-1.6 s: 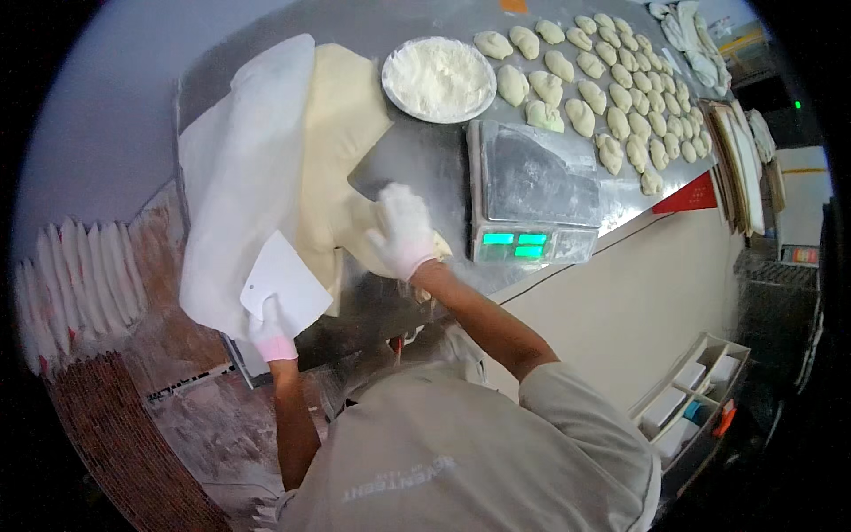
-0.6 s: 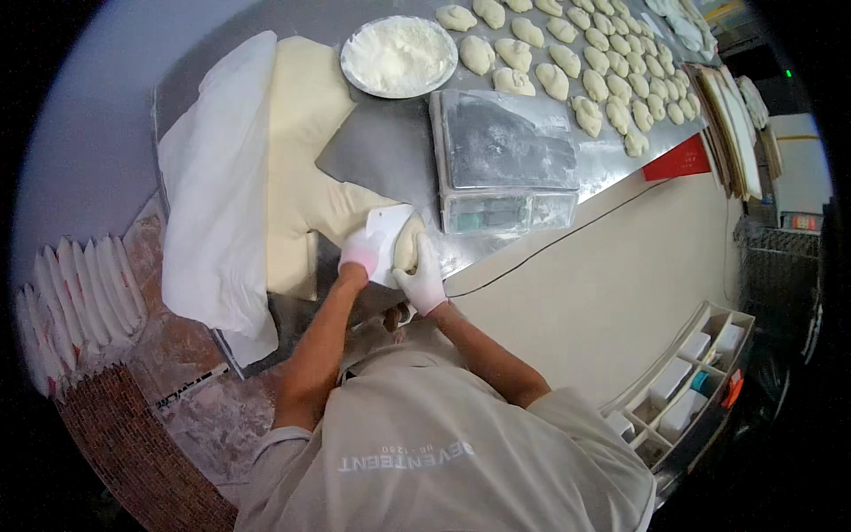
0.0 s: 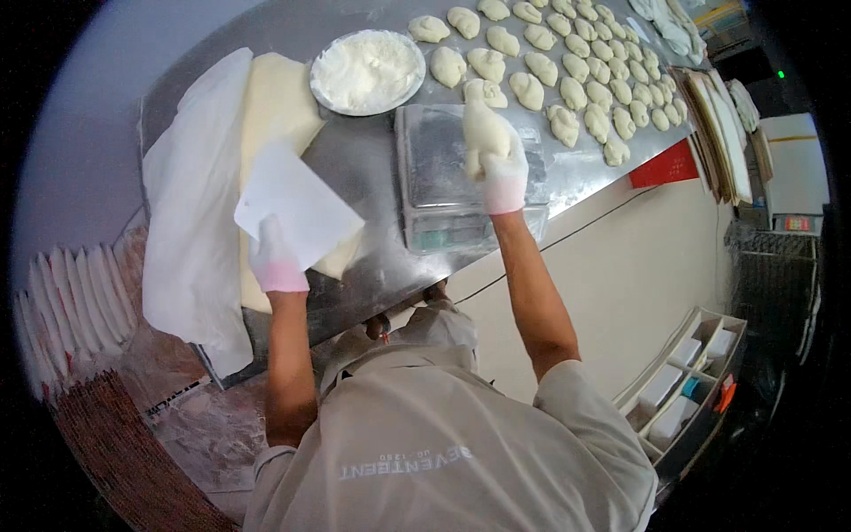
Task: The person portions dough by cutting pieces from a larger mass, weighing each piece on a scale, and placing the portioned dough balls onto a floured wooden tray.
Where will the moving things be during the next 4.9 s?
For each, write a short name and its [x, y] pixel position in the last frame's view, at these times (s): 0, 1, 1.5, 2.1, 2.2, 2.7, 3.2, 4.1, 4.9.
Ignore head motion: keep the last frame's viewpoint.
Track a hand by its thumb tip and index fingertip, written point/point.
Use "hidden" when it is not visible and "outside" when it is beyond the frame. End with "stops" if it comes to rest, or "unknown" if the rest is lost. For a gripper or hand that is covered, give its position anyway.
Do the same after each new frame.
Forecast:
white plastic dough scraper: [298, 210] [333, 254] [342, 243] [336, 246] [345, 245] [351, 237] [473, 207] [295, 264] [382, 153]
pale dough portion: [485, 133] [463, 152] [463, 152] [460, 151] [464, 154] stops
left hand: [246, 215]/[249, 205] [295, 253]/[295, 248] [313, 242]/[308, 242] [291, 248]/[287, 236] [303, 245]/[300, 234] [310, 233]/[307, 228] [453, 191]/[443, 186] [261, 260]/[258, 253] [355, 139]/[347, 138]
right hand: [463, 156]/[467, 124] [412, 277]/[404, 265] [344, 239]/[347, 229] [455, 179]/[455, 161] [464, 184]/[464, 164] [492, 267]/[490, 254] [511, 212]/[507, 197] [373, 248]/[362, 231] [519, 207]/[514, 193]

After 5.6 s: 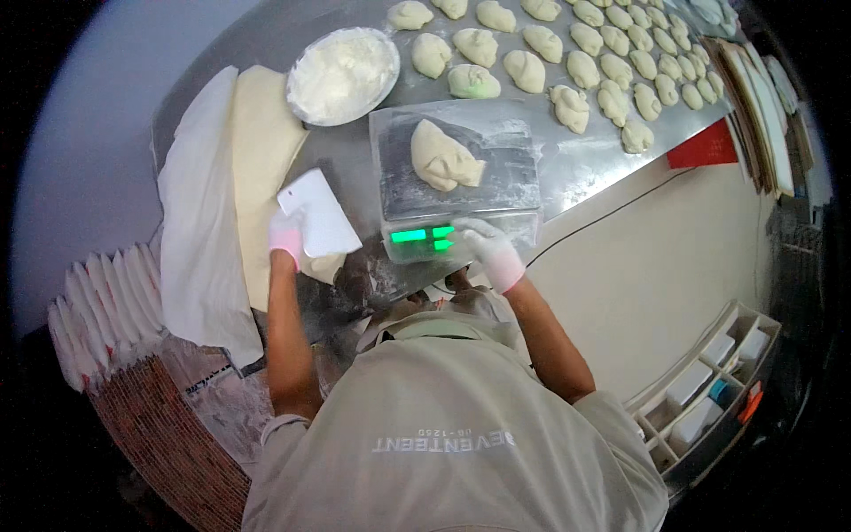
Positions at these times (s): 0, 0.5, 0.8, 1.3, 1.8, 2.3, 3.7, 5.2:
white plastic dough scraper: [319, 215] [328, 237] [345, 271] [325, 264] [321, 234] [352, 146] [274, 248] [303, 251]
pale dough portion: hidden hidden hidden hidden hidden hidden [314, 245] [442, 167]
left hand: [284, 203]/[282, 201] [300, 236]/[297, 235] [312, 267]/[315, 259] [287, 266]/[291, 252] [280, 235]/[280, 224] [333, 145]/[330, 136] [246, 249]/[249, 244] [262, 246]/[271, 241]
right hand: [449, 234]/[437, 222] [377, 253]/[369, 246] [361, 257]/[360, 253] [446, 183]/[452, 165] [530, 221]/[541, 202] [537, 212]/[537, 196] [299, 241]/[301, 214] [495, 240]/[510, 215]

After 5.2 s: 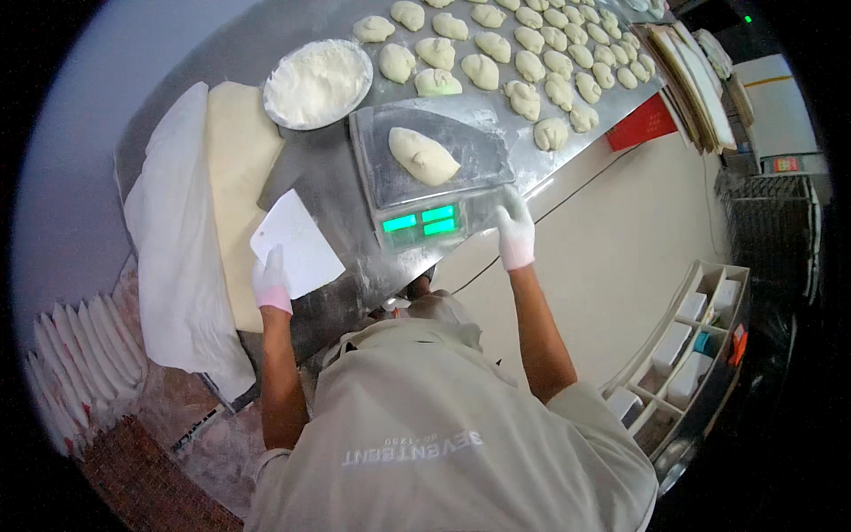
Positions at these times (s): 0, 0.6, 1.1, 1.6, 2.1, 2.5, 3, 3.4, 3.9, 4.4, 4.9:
white plastic dough scraper: [296, 245] [402, 205] [280, 230] [291, 242] [280, 249] [305, 250] [340, 244] [432, 201] [444, 227] [259, 297] [345, 158]
left hand: [254, 242]/[260, 240] [373, 191]/[367, 187] [249, 225]/[252, 225] [263, 237]/[260, 245] [244, 254]/[250, 249] [267, 251]/[269, 245] [305, 238]/[306, 236] [411, 185]/[404, 179] [416, 218]/[410, 211] [223, 296]/[218, 285] [315, 140]/[313, 139]
right hand: [479, 211]/[487, 189] [463, 217]/[460, 199] [428, 248]/[418, 242] [316, 243]/[315, 237] [403, 182]/[398, 164] [459, 204]/[460, 187] [461, 240]/[458, 226] [466, 213]/[462, 198] [458, 203]/[452, 205] [329, 257]/[319, 226] [462, 180]/[475, 169]

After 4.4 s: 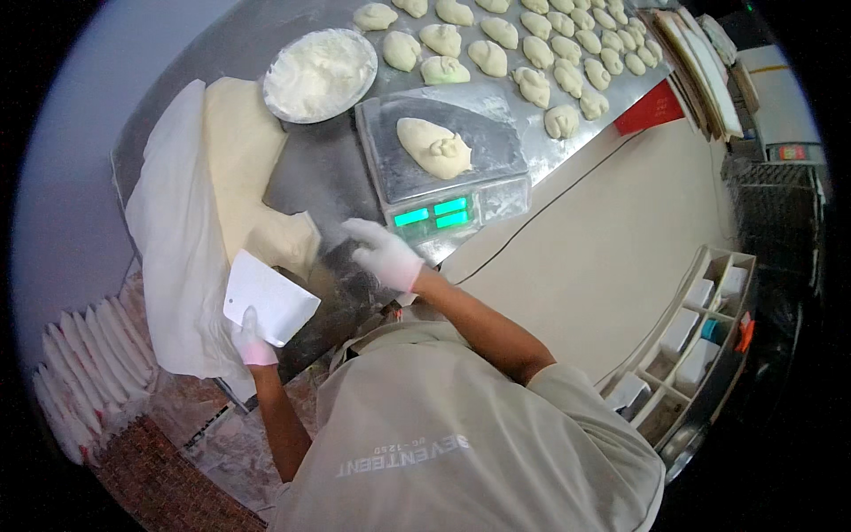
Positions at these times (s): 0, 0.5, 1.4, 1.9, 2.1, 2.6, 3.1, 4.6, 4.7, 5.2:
white plastic dough scraper: [270, 298] [352, 153] [366, 191] [372, 232] [357, 231] [258, 244] [300, 261] [254, 253] [251, 243] [287, 246]
digital scale with green display: [444, 164] [444, 164] [444, 164] [421, 179] [417, 177] [413, 183] stops
pale dough portion: [433, 148] [433, 148] [522, 119] stops
pale dough portion: hidden hidden hidden hidden hidden [291, 241] [323, 236] [408, 166] stops
left hand: [233, 300]/[227, 288] [320, 135]/[318, 134] [326, 184]/[322, 177] [328, 231]/[336, 223] [309, 230]/[321, 223] [231, 231]/[231, 232] [268, 264]/[268, 257] [223, 250]/[223, 244] [224, 236]/[222, 231] [248, 247]/[254, 241]
right hand: [340, 255]/[329, 224] [474, 172]/[486, 160] [521, 113]/[524, 104] [471, 177]/[466, 169] [471, 171]/[468, 165] [303, 263]/[313, 235] [294, 259]/[306, 225] [299, 243]/[298, 236] [295, 235]/[295, 225] [296, 224]/[296, 204]

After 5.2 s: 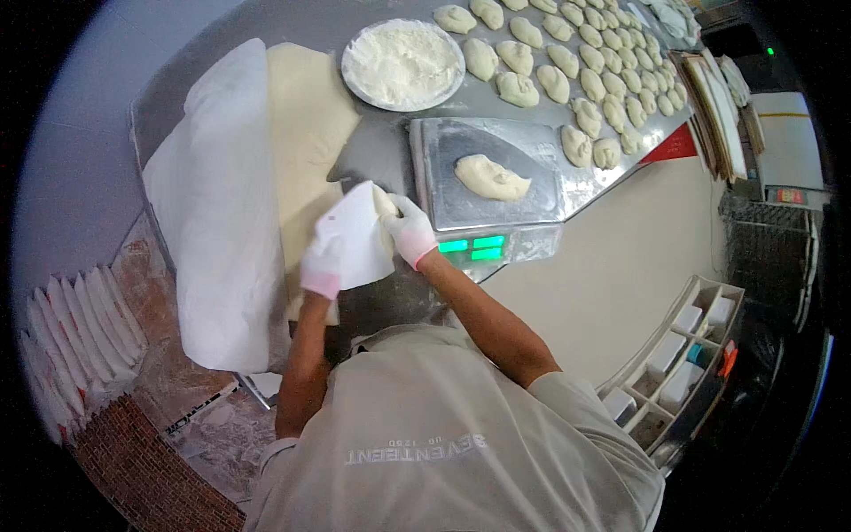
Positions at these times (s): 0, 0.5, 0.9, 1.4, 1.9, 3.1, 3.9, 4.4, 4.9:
white plastic dough scraper: [356, 237] [345, 268] [347, 274] [479, 245] [510, 201] [437, 259] [444, 261] [338, 297] [495, 233]
left hand: [313, 233]/[317, 227] [292, 268]/[291, 252] [298, 274]/[295, 261] [450, 236]/[445, 222] [499, 185]/[489, 179] [406, 261]/[405, 243] [411, 259]/[407, 251] [298, 300]/[288, 286] [472, 222]/[468, 212]
right hand: [373, 215]/[372, 195] [475, 193]/[479, 177] [536, 250]/[537, 233] [543, 227]/[539, 210] [527, 208]/[520, 199] [516, 234]/[514, 215] [483, 253]/[475, 252] [379, 301]/[365, 279] [525, 217]/[523, 198]

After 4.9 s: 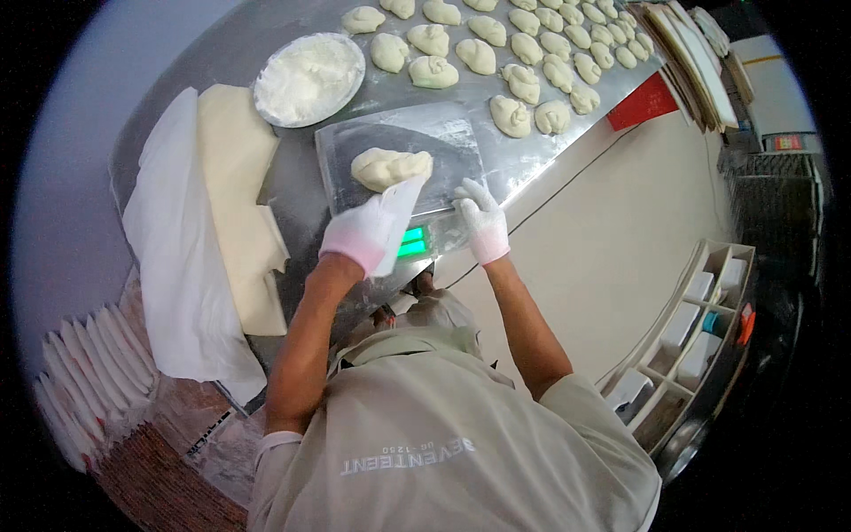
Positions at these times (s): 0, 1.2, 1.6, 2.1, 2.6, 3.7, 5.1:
white plastic dough scraper: [396, 223] [270, 310] [303, 253] [361, 183] [344, 164] [288, 249] [210, 252]
digital scale with green display: [402, 182] [402, 182] [402, 182] [402, 182] [402, 182] [377, 174] [293, 181]
round metal bowl of flour: [308, 80] [308, 80] [308, 80] [308, 80] [308, 80] [308, 80] [157, 189]
pale dough portion: [391, 168] [391, 168] [391, 168] [397, 168] [538, 148] hidden [367, 161]
white cloth: [174, 245] [174, 245] [174, 245] [174, 245] [174, 245] [174, 245] [161, 269]
left hand: [364, 217]/[364, 207] [231, 313]/[232, 304] [260, 251]/[263, 244] [329, 164]/[329, 163] [303, 160]/[299, 150] [253, 251]/[262, 243] [196, 289]/[197, 279]
right hand: [446, 201]/[445, 181] [314, 301]/[303, 288] [402, 239]/[395, 220] [443, 178]/[455, 146] [523, 145]/[517, 128] [440, 139]/[446, 133] [176, 182]/[184, 183]

